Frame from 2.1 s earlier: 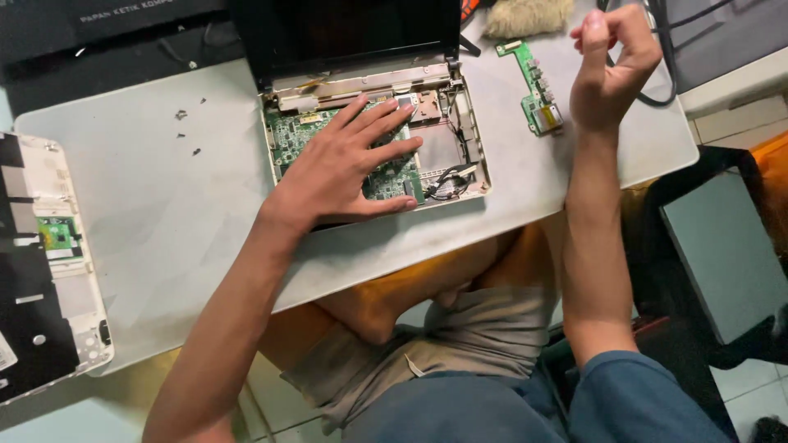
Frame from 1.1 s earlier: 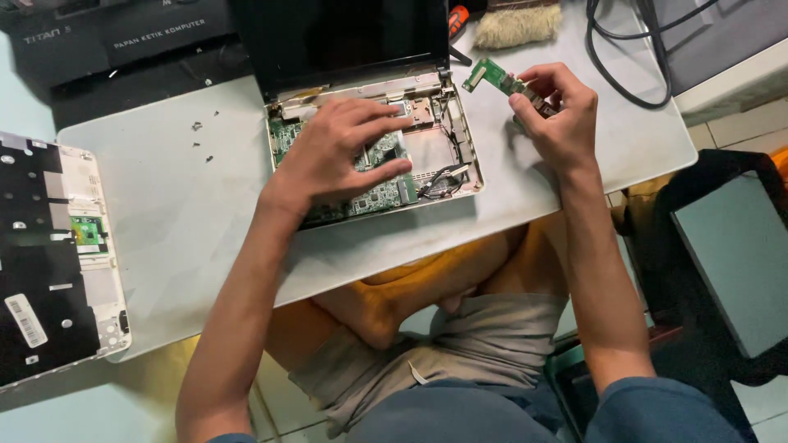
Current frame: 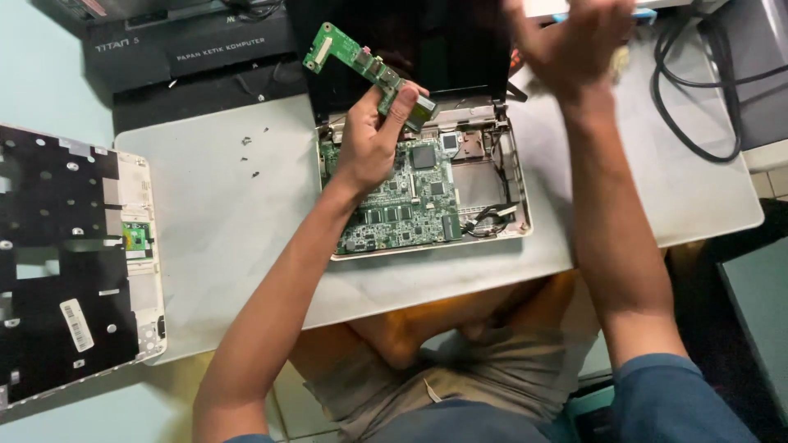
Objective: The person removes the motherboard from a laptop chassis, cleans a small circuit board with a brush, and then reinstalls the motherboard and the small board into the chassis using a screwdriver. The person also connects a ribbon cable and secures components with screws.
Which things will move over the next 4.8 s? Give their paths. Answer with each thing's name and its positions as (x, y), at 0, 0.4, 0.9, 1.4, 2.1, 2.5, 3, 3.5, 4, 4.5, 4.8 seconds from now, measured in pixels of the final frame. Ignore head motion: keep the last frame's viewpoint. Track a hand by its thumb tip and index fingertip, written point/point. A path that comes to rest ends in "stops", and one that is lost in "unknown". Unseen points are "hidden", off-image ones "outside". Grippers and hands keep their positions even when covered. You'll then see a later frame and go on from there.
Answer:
small green L-shaped circuit board: (374, 70) (371, 68) (390, 70) (390, 52) (395, 73) (404, 70) (410, 67) (412, 75) (411, 74) (394, 79) (374, 57)
paintbrush with blue handle: (550, 20) (527, 36) (501, 54) (443, 115) (466, 73) (474, 53) (480, 45) (487, 36) (504, 42) (468, 67) (437, 104)
left hand: (408, 88)/(425, 91) (409, 87)/(417, 84) (400, 97)/(398, 81) (394, 92)/(398, 66) (404, 93)/(404, 69) (411, 99)/(409, 78) (416, 99)/(412, 77) (417, 100)/(413, 81) (416, 103)/(412, 80) (405, 97)/(398, 68) (388, 93)/(372, 53)

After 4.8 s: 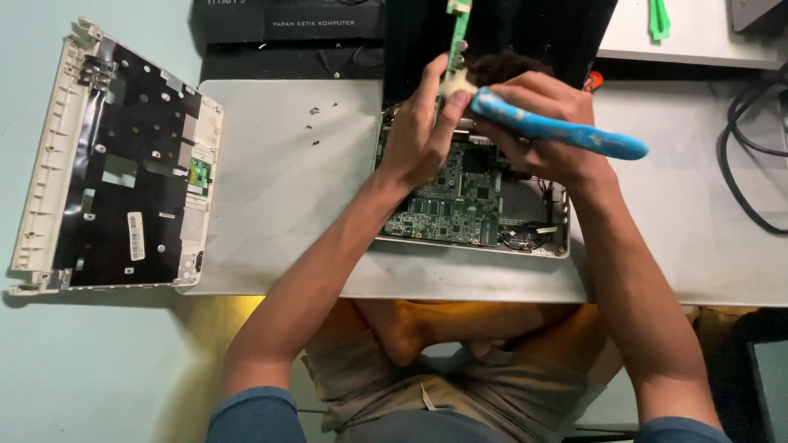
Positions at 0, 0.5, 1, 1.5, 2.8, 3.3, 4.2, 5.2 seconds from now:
small green L-shaped circuit board: (456, 59) (471, 53) (461, 54) (456, 57) (469, 55) (438, 51) (461, 64) (432, 65)
paintbrush with blue handle: (505, 113) (538, 91) (525, 97) (546, 87) (526, 114) (529, 103) (550, 95) (528, 102)
left hand: (461, 94)/(453, 56) (479, 114)/(464, 53) (480, 114)/(455, 46) (477, 118)/(453, 53) (452, 101)/(463, 49) (436, 83)/(443, 36) (459, 86)/(481, 65) (413, 58)/(466, 35)
right hand: (476, 115)/(479, 96) (499, 96)/(506, 68) (489, 109)/(487, 81) (499, 97)/(504, 58) (483, 119)/(482, 85) (488, 110)/(488, 71) (500, 98)/(505, 60) (482, 104)/(488, 65)

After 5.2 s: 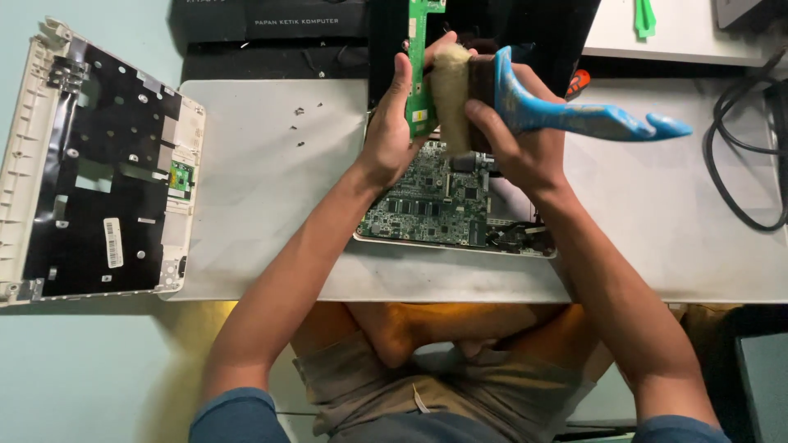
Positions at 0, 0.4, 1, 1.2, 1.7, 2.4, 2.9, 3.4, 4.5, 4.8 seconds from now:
small green L-shaped circuit board: (417, 64) (466, 71) (440, 49) (424, 71) (469, 94) (413, 70) (455, 99) (433, 66) (396, 60) (397, 53)
paintbrush with blue handle: (515, 101) (572, 76) (509, 110) (481, 138) (611, 61) (476, 127) (578, 75) (607, 81) (483, 58) (660, 59)
left hand: (398, 57)/(453, 33) (464, 99)/(486, 86) (417, 77)/(458, 56) (383, 64)/(457, 48) (456, 96)/(495, 96) (391, 57)/(449, 37) (448, 86)/(485, 87) (436, 75)/(446, 71) (395, 77)/(400, 37) (395, 76)/(401, 39)
right hand: (469, 104)/(475, 63) (525, 67)/(538, 44) (469, 117)/(472, 78) (448, 156)/(438, 121) (571, 45)/(612, 22) (444, 152)/(436, 112) (530, 60)/(551, 41) (558, 76)/(583, 37) (447, 58)/(473, 53) (618, 31)/(651, 33)

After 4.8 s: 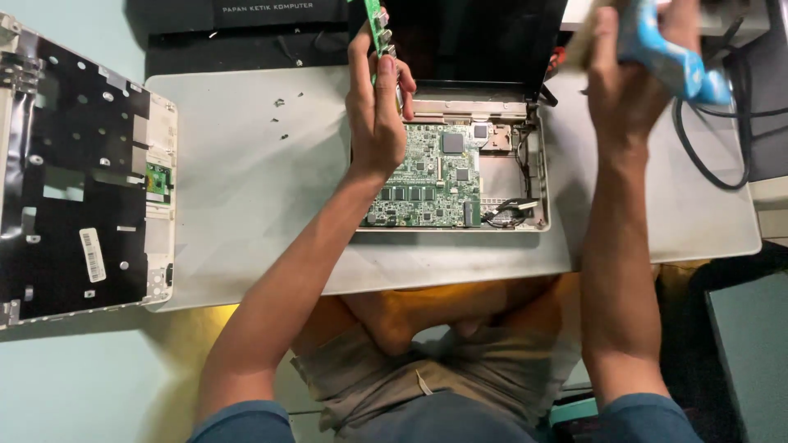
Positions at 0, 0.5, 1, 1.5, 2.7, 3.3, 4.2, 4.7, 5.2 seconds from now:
small green L-shaped circuit board: (383, 37) (325, 38) (372, 31) (452, 58) (503, 81) (531, 93) (486, 93) (478, 116) (444, 118)
paintbrush with blue handle: (640, 31) (385, 28) (528, 80) (634, 119) (630, 123) stops
thin black cable with white connector: (510, 212) (510, 212) (510, 212) (510, 212) (510, 212) (510, 212) (510, 212) (510, 212) (498, 200)
left hand: (383, 60)/(386, 22) (332, 61)/(316, 18) (377, 60)/(378, 17) (434, 80)/(447, 63) (462, 94)/(469, 89) (482, 129)/(497, 102) (450, 76)/(432, 38) (478, 111)/(461, 59) (463, 87)/(467, 63)
right hand: (599, 4)/(630, 5) (378, 38)/outside unknown

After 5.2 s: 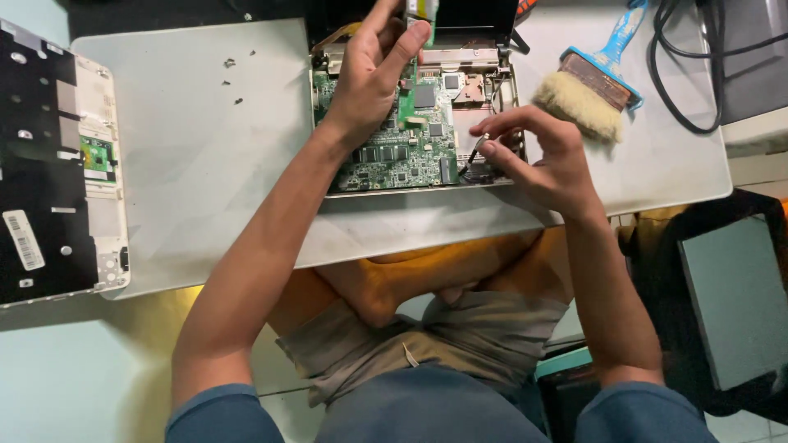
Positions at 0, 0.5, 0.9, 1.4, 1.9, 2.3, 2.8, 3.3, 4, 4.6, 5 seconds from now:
small green L-shaped circuit board: (410, 68) (480, 84) (487, 80) (489, 79) (488, 78) (488, 81) (481, 80) (473, 79) (470, 82) (462, 84) (463, 82)
thin black cable with white connector: (473, 158) (467, 161) (459, 162) (459, 168) (460, 168) (457, 172) hidden hidden hidden (467, 166) (468, 166)
left hand: (427, 29)/(431, 3) (487, 83)/(496, 48) (488, 81)/(499, 47) (490, 82)/(499, 47) (488, 77)/(497, 49) (488, 80)/(497, 49) (482, 73)/(487, 49) (474, 68)/(478, 48) (475, 62)/(477, 52) (470, 63)/(471, 54) (467, 61)/(467, 51)
right hand: (482, 145)/(487, 136) (462, 155)/(460, 150) (453, 153)/(453, 145) (451, 155)/(454, 150) (455, 151)/(454, 144) (452, 151)/(454, 146) (441, 151)/(447, 146) (446, 153)/(440, 139) (444, 155)/(445, 141) (448, 154)/(456, 153) (448, 151)/(456, 154)

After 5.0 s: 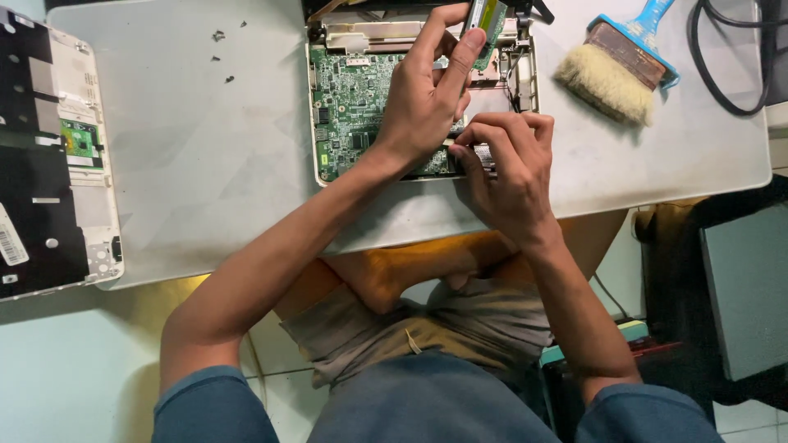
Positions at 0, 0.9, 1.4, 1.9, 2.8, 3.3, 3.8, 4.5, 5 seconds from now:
small green L-shaped circuit board: (474, 62) (546, 94) (527, 92) (535, 90) (537, 92) (531, 93) (533, 92) (526, 93) (520, 96)
thin black cable with white connector: (478, 155) (506, 162) (506, 152) (506, 153) (502, 150) (502, 149) (499, 153) (484, 155) (486, 168)
left hand: (479, 36)/(480, 25) (497, 113)/(526, 103) (495, 155)/(499, 145) (499, 174)/(499, 137) (494, 153)/(494, 137) (491, 151)/(502, 133) (502, 152)/(500, 142) (502, 161)/(507, 153) (494, 180)/(520, 156)
right hand: (455, 139)/(464, 142) (552, 65)/(557, 40) (533, 66)/(530, 47) (550, 56)/(535, 43) (557, 59)/(545, 34) (549, 59)/(538, 32) (554, 57)/(539, 37) (537, 66)/(534, 45) (515, 78)/(526, 47)

